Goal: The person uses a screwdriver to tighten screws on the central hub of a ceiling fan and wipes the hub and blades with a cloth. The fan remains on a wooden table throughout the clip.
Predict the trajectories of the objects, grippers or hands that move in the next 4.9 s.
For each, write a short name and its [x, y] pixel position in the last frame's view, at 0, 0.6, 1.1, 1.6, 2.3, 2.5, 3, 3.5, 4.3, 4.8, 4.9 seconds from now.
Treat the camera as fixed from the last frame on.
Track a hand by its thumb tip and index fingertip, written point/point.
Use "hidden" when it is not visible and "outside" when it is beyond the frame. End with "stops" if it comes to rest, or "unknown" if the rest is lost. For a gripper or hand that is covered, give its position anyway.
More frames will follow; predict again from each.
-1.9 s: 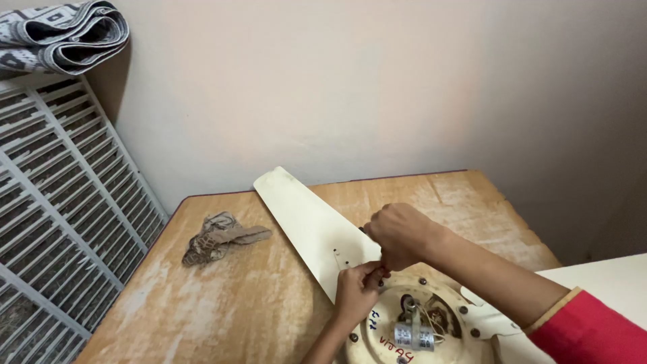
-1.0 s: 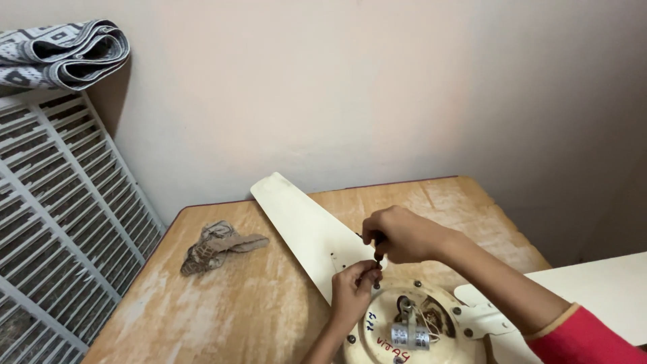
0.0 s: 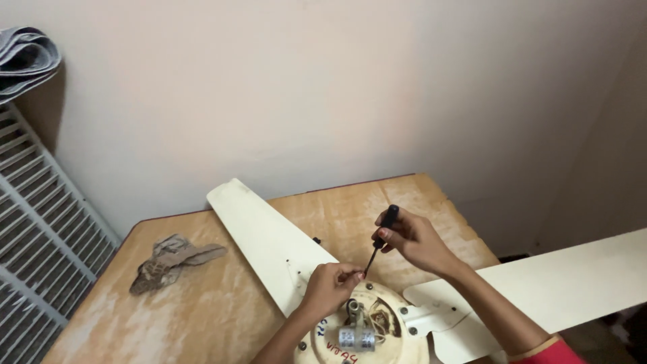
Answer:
black-handled screwdriver: [379, 242] [377, 249] [373, 252] [371, 252] [367, 252] [369, 251] [372, 251] [374, 251] [370, 249] stops
left hand: [361, 277]/[362, 270] [366, 278]/[370, 275] [366, 281]/[369, 279] [365, 279]/[368, 276] [368, 279]/[368, 273] [368, 278]/[367, 270] [362, 274]/[369, 268] [369, 271]/[371, 259] [368, 269]/[368, 260] stops
right hand: [381, 231]/[378, 224] [374, 244]/[381, 239] [367, 248]/[377, 242] [366, 251]/[376, 241] [363, 256]/[374, 247] [364, 256]/[375, 248] [370, 252]/[367, 235] [378, 247]/[372, 243] [372, 248]/[370, 228] [367, 247]/[370, 231] [374, 243]/[362, 219]

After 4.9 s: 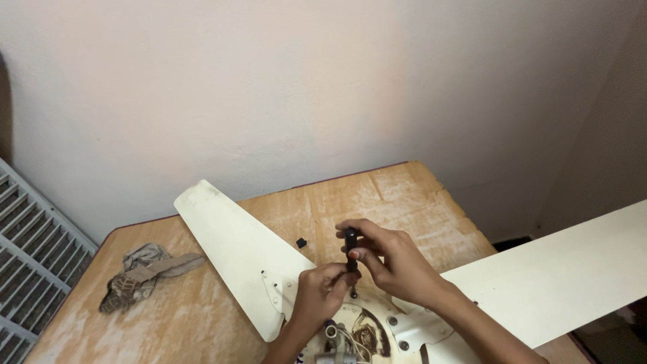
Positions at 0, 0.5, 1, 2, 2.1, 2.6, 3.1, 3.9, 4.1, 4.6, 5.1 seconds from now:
right hand: [357, 253]/[342, 227] [363, 251]/[346, 229] [357, 257]/[346, 230] [354, 246]/[352, 225] [354, 243]/[350, 222] [361, 246]/[353, 230] [359, 251]/[350, 233] [353, 258]/[340, 239] [349, 256]/[342, 237] [369, 255]/[347, 249] [361, 255]/[349, 237]

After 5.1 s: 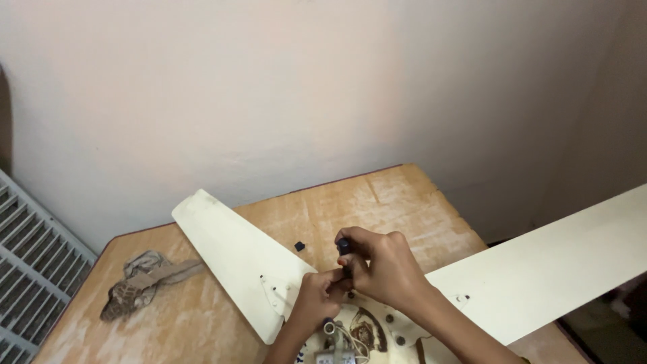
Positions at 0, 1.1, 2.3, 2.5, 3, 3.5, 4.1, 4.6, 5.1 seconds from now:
black-handled screwdriver: [347, 263] [343, 268] [404, 261] [411, 264] [403, 276] [396, 281] [392, 277] [393, 278] [391, 287]
left hand: [343, 288]/[350, 283] [345, 292]/[354, 284] [337, 255]/[347, 261] [369, 275]/[373, 270] [392, 301]/[393, 291] [399, 305]/[389, 302] [395, 296]/[381, 297] [395, 298]/[386, 299] [389, 298]/[391, 299]
right hand: [353, 257]/[341, 240] [352, 267]/[334, 268] [404, 240]/[402, 232] [424, 233]/[414, 224] [407, 252]/[399, 243] [395, 270]/[400, 257] [378, 260]/[403, 253] [377, 267]/[410, 260] [396, 268]/[378, 264]

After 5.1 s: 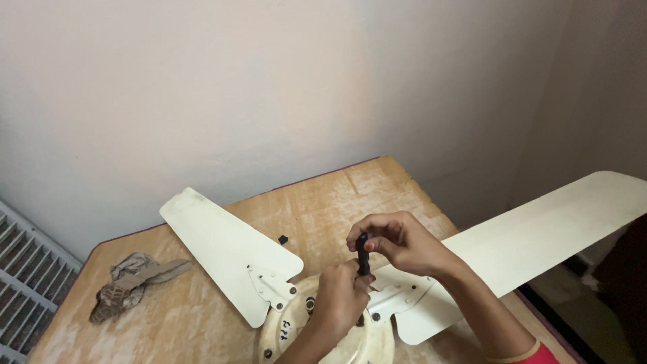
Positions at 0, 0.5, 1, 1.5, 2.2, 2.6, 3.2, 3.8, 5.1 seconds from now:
black-handled screwdriver: [364, 264] [360, 264] [361, 264] [365, 263] [366, 258] [361, 262] [360, 240] [364, 272] [351, 247]
left hand: [364, 275]/[367, 276] [366, 279]/[361, 274] [363, 284]/[362, 275] [363, 281]/[366, 274] [365, 275]/[368, 268] [359, 272]/[360, 264] [365, 289]/[359, 288] [362, 289]/[365, 280] [363, 277]/[360, 276]
right hand: [367, 246]/[350, 243] [369, 252]/[346, 246] [359, 250]/[351, 236] [372, 242]/[358, 248] [366, 245]/[358, 231] [330, 232]/[323, 254] [342, 214]/[335, 228] [349, 216]/[363, 244] [343, 248]/[346, 247]

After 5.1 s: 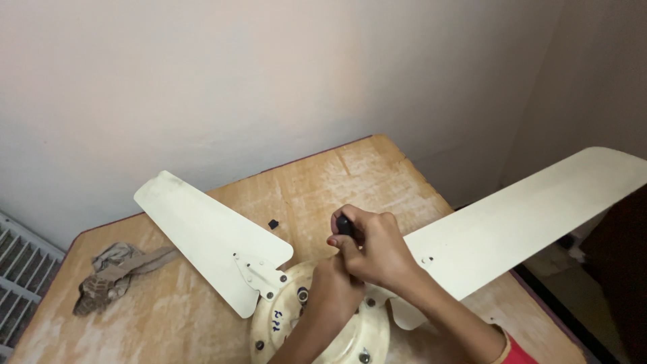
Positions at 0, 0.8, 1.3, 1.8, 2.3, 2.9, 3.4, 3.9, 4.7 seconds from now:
black-handled screwdriver: [347, 235] [381, 258] [378, 263] [365, 261] [359, 270] [360, 271] [360, 260] [401, 248] [391, 280]
left hand: [359, 266]/[356, 264] [380, 281]/[379, 283] [381, 284]/[378, 282] [373, 288]/[371, 286] [370, 292]/[366, 287] [369, 293]/[366, 292] [368, 287]/[365, 286] [339, 321]/[313, 286] [301, 333]/[309, 286]
right hand: [338, 237]/[341, 236] [377, 250]/[377, 244] [376, 257]/[374, 249] [360, 271]/[365, 257] [368, 265]/[331, 237] [367, 273]/[353, 269] [365, 261]/[351, 247] [412, 235]/[416, 217] [419, 284]/[399, 275]

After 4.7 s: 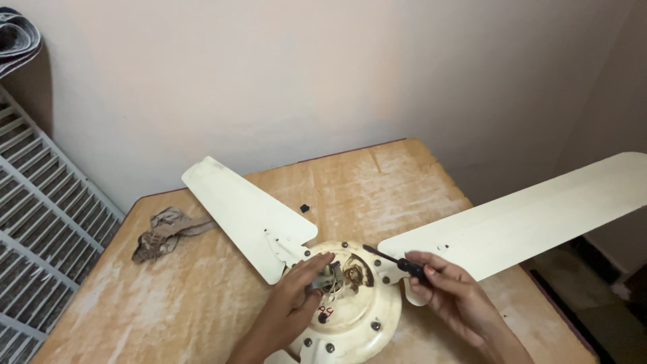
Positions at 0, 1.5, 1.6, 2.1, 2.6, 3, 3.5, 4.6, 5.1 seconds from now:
black-handled screwdriver: [402, 264] [367, 325] [366, 324] [360, 323] [366, 319] [366, 323] [369, 316] [372, 320] [369, 316]
left hand: [317, 296]/[329, 258] [326, 291]/[330, 256] [326, 292]/[330, 255] [325, 291]/[329, 255] [322, 268]/[330, 254] stops
right hand: [428, 270]/[411, 261] [373, 334]/[380, 327] [369, 330]/[377, 326] [361, 335]/[368, 330] [371, 335]/[372, 314] [366, 363]/[367, 320] [386, 342]/[373, 309] [370, 330]/[375, 312] [391, 344]/[374, 308]

